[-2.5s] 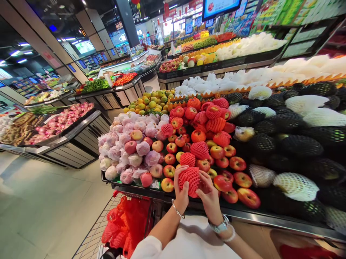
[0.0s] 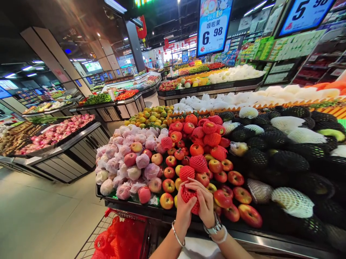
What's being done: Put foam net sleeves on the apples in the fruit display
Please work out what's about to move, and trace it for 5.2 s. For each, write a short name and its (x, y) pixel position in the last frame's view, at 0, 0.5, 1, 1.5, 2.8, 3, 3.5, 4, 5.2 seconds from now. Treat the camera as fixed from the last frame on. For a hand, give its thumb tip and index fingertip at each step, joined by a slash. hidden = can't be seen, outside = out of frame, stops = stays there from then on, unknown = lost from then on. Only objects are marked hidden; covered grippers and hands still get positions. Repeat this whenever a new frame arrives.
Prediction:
apple in red foam net: (190, 197) (193, 199) (199, 210) (201, 210) outside hidden hidden hidden hidden
red foam net sleeve: hidden hidden hidden hidden hidden hidden hidden (143, 197) (219, 193)
left hand: (195, 196)/(189, 183) (196, 201)/(189, 185) (212, 223)/(194, 200) (212, 219)/(196, 198) (105, 248)/(104, 248) unknown
right hand: (198, 189)/(186, 186) (212, 191)/(200, 177) (209, 199)/(195, 190) (217, 200)/(197, 181) unknown

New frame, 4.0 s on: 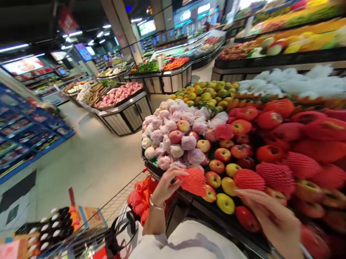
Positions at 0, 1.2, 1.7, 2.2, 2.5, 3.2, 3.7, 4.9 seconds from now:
red foam net sleeve: (193, 181) (316, 231) (287, 216) (256, 198) (253, 193) (260, 198) (262, 199) (263, 213)
red-yellow apple: hidden (252, 146) (311, 202) (275, 197) (260, 195) (284, 206) (288, 210) hidden
left hand: (182, 180)/(187, 176) (250, 152)/(244, 141) (282, 197)/(272, 178) unknown
right hand: (243, 198)/(233, 195) (314, 246)/(317, 228) (284, 227)/(283, 214) (265, 213)/(255, 197) (287, 219)/(275, 204) (249, 210)/(262, 182) (252, 209)/(266, 177) (289, 226)/(246, 199)

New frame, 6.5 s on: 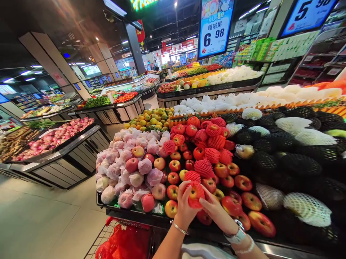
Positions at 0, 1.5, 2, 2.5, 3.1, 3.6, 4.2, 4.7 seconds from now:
orange foam net sleeve: hidden hidden hidden (138, 215) (174, 219) (186, 220) (196, 223) (219, 215)

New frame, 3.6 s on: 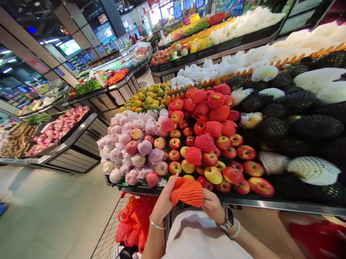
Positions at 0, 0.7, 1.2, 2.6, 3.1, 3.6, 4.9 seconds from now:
orange foam net sleeve: (187, 192) (196, 193) (219, 185) (203, 175) (199, 170) (193, 168) (194, 170)
red-yellow apple: (175, 144) (175, 144) (175, 144) hidden hidden hidden (194, 170)
left hand: (181, 193)/(178, 173) (184, 191)/(184, 182) (179, 151)/(177, 144) (197, 174)/(195, 161) (184, 167)/(183, 160) unknown
right hand: (193, 198)/(185, 200) (198, 201)/(190, 195) (226, 190)/(216, 179) unknown

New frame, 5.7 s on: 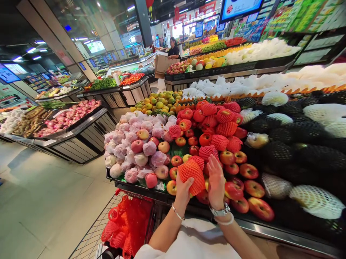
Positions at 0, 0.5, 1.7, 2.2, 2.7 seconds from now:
orange foam net sleeve: (191, 176) (188, 152) stops
red-yellow apple: (191, 177) (188, 150) hidden hidden hidden
left hand: (192, 176)/(185, 166) (191, 160)/(184, 145) (107, 196)/(108, 193) unknown
right hand: (216, 173)/(212, 157) (211, 172)/(205, 160) unknown

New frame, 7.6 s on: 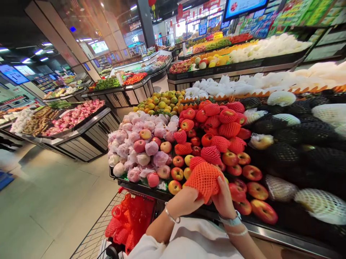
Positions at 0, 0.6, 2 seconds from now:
left hand: (207, 199)/(212, 185) (188, 180)/(202, 183) (191, 198)/(202, 184)
right hand: (218, 176)/(215, 168) (206, 190)/(203, 175) unknown

